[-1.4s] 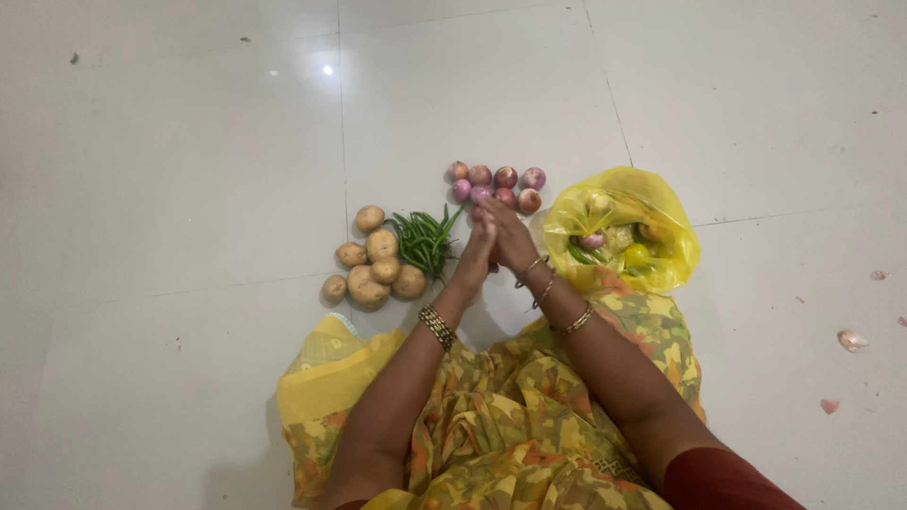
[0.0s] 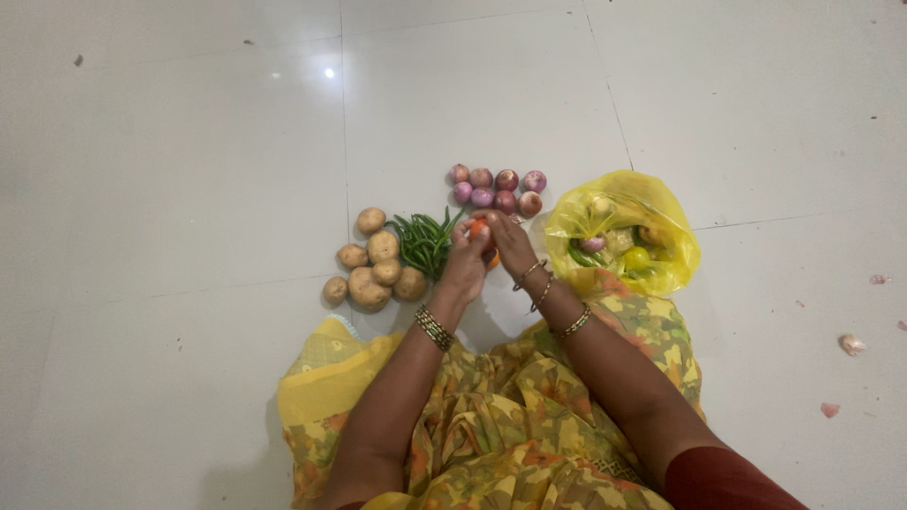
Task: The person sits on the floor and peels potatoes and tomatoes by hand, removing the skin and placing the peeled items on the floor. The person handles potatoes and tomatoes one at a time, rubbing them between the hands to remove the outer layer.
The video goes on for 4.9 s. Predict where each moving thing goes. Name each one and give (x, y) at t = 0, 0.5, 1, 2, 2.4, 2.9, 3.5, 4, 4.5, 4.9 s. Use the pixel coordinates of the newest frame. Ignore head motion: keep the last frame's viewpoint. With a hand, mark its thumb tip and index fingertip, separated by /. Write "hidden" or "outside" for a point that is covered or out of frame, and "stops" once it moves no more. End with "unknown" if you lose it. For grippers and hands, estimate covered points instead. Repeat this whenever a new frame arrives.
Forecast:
red tomato: (479, 231) (495, 240) (513, 250) (505, 246) (486, 245) (470, 229) (489, 239) (451, 227) (476, 247) (474, 236)
left hand: (482, 229)/(477, 222) (452, 218)/(468, 210) (506, 240)/(512, 230) (492, 231)/(506, 230) (473, 226)/(487, 223) (445, 216)/(474, 214) (489, 235)/(486, 225) (434, 217)/(449, 214) (458, 226)/(480, 220) (461, 227)/(463, 225)
right hand: (491, 217)/(476, 216) (470, 243)/(464, 214) (513, 202)/(491, 203) (511, 206)/(499, 197) (490, 221)/(479, 212) (466, 247)/(459, 220) (502, 211)/(479, 217) (460, 261)/(450, 234) (475, 230)/(462, 223) (487, 223)/(472, 220)

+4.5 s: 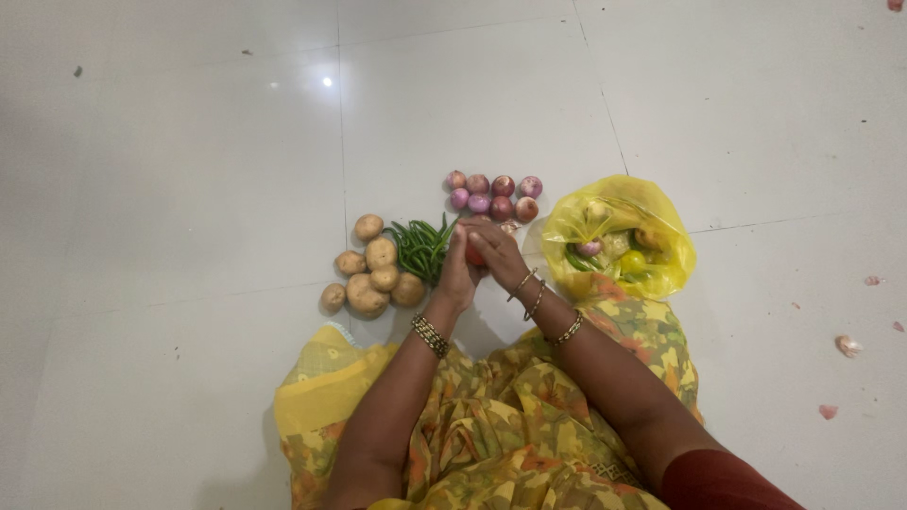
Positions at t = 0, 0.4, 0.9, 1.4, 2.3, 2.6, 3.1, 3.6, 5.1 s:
red tomato: (475, 251) (473, 241) (477, 242) (481, 243) (472, 238) (508, 262) (469, 237) hidden (497, 262)
left hand: (457, 230)/(479, 224) (460, 231)/(462, 230) (459, 229)/(472, 230) (472, 237)/(475, 225) (466, 233)/(478, 230) (502, 255)/(505, 242) (460, 232)/(468, 228) (456, 233)/(477, 222) (490, 246)/(503, 241)
right hand: (474, 234)/(461, 227) (486, 227)/(471, 224) (461, 259)/(456, 226) (472, 266)/(461, 231) (475, 240)/(475, 210) (518, 208)/(500, 203) (473, 240)/(474, 213) (468, 248)/(461, 224) (500, 219)/(482, 214)

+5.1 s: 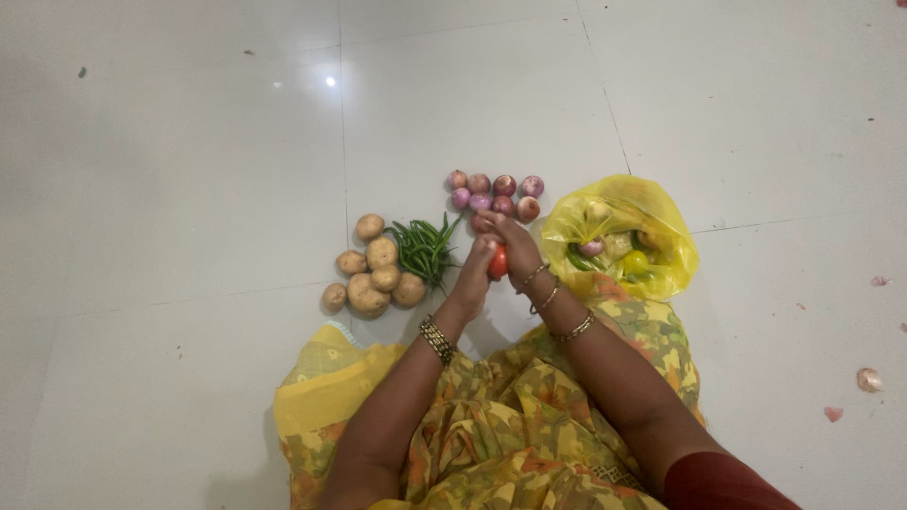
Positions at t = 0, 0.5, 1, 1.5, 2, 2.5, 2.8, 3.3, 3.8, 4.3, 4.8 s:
red tomato: (497, 261) (482, 254) (461, 239) (506, 258) (498, 259) (491, 261) (494, 246) (453, 227) (486, 250) (461, 235) (473, 238)
left hand: (491, 245)/(504, 240) (475, 236)/(477, 233) (447, 227)/(461, 223) (505, 255)/(508, 238) (445, 227)/(452, 226) (487, 243)/(493, 232) (494, 244)/(491, 228) (442, 223)/(460, 217) (469, 227)/(491, 226) (446, 226)/(460, 221) (478, 238)/(488, 224)
right hand: (501, 217)/(483, 213) (487, 227)/(476, 215) (464, 252)/(460, 220) (514, 208)/(502, 198) (465, 255)/(460, 229) (490, 225)/(485, 206) (508, 212)/(495, 201) (464, 259)/(454, 228) (490, 220)/(466, 226) (469, 248)/(466, 221) (485, 229)/(475, 217)

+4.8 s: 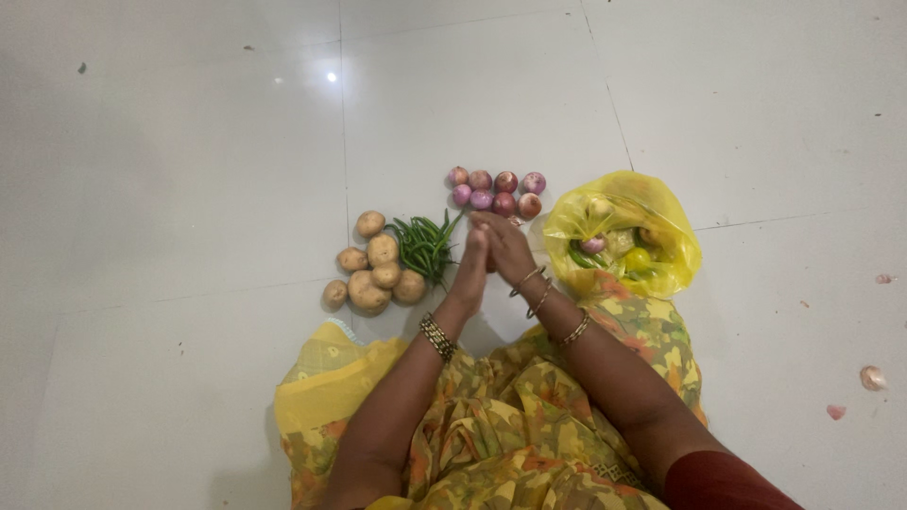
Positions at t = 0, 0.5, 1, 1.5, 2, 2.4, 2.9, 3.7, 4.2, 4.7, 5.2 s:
red tomato: (473, 236) (485, 239) (457, 230) (477, 234) (494, 247) (488, 244) (478, 240) (480, 243) (481, 245) (469, 239) (472, 257)
left hand: (477, 235)/(487, 221) (480, 235)/(486, 226) (443, 222)/(445, 213) (465, 229)/(478, 223) (493, 240)/(491, 233) (446, 224)/(459, 220) (483, 234)/(471, 223) (452, 229)/(484, 223) (469, 235)/(482, 228) (450, 228)/(469, 225) (456, 228)/(469, 238)
right hand: (484, 227)/(474, 214) (494, 219)/(484, 205) (465, 250)/(464, 223) (477, 237)/(477, 207) (502, 210)/(490, 201) (462, 260)/(457, 223) (474, 265)/(468, 225) (470, 247)/(461, 230) (488, 223)/(476, 215) (469, 238)/(463, 218) (477, 241)/(470, 228)

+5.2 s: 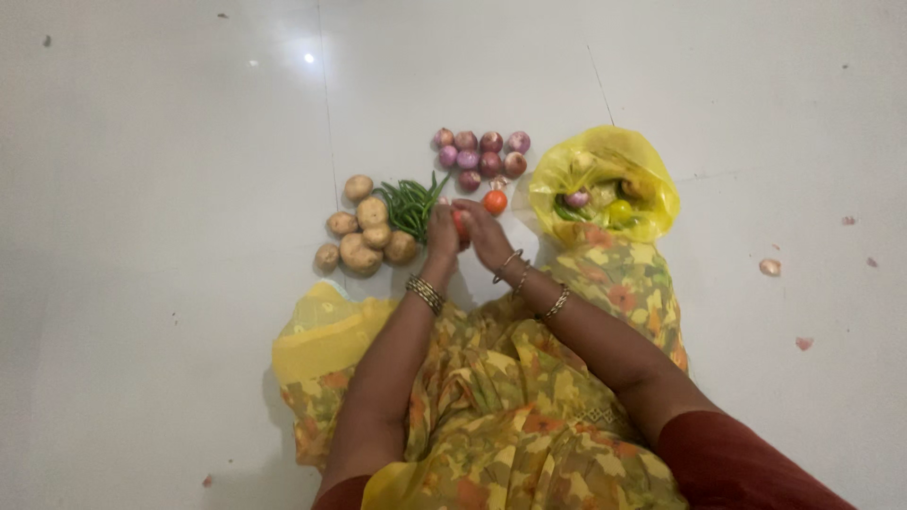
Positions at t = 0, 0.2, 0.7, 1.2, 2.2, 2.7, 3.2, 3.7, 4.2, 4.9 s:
red tomato: (461, 224) (459, 234) (515, 236) (512, 229) (498, 231) stops
small purple onion: (577, 198) (577, 198) (577, 198) (577, 198) (524, 201) (499, 203) (432, 194) (485, 214) (440, 197) (467, 206)
left hand: (443, 202)/(457, 212) (436, 198)/(444, 209) (429, 192)/(437, 204) (430, 203)/(435, 211) (460, 215)/(459, 221) (476, 212)/(477, 204) (421, 195)/(422, 187) (487, 210)/(486, 198) (429, 196)/(436, 189) (471, 209)/(469, 201)
right hand: (465, 214)/(457, 201) (454, 240)/(454, 207) (505, 228)/(513, 215) (495, 220)/(499, 215) (565, 187)/(573, 177) (492, 228)/(487, 187) (437, 242)/(435, 202) (489, 179)/(476, 182) (446, 232)/(452, 192) (477, 188)/(476, 162)

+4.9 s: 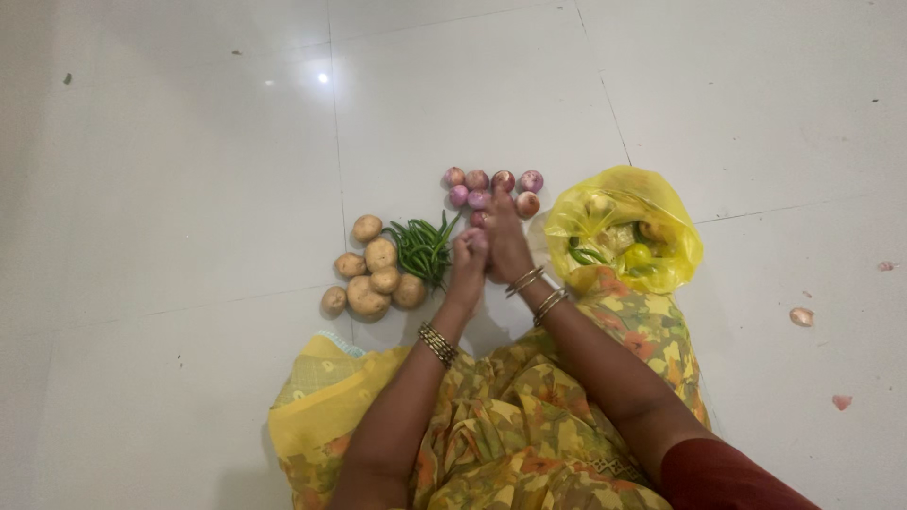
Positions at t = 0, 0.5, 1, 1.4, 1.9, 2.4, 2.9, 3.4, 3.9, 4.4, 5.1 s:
small purple onion: (476, 241) (473, 235) (480, 241) (457, 236) (483, 244) (484, 245) (486, 246) (461, 234) (480, 239) (458, 234) (449, 229)
left hand: (481, 238)/(479, 230) (472, 234)/(479, 230) (478, 239)/(485, 235) (451, 232)/(462, 226) (481, 239)/(486, 228) (449, 231)/(466, 228) (484, 242)/(486, 228) (456, 229)/(463, 223) (477, 238)/(481, 227) (459, 227)/(464, 223) (443, 224)/(449, 217)
right hand: (488, 218)/(487, 192) (475, 229)/(475, 205) (486, 220)/(484, 196) (459, 250)/(467, 213) (491, 212)/(496, 189) (461, 251)/(460, 218) (493, 213)/(479, 203) (464, 245)/(468, 210) (487, 219)/(481, 199) (466, 246)/(468, 213) (454, 262)/(457, 224)

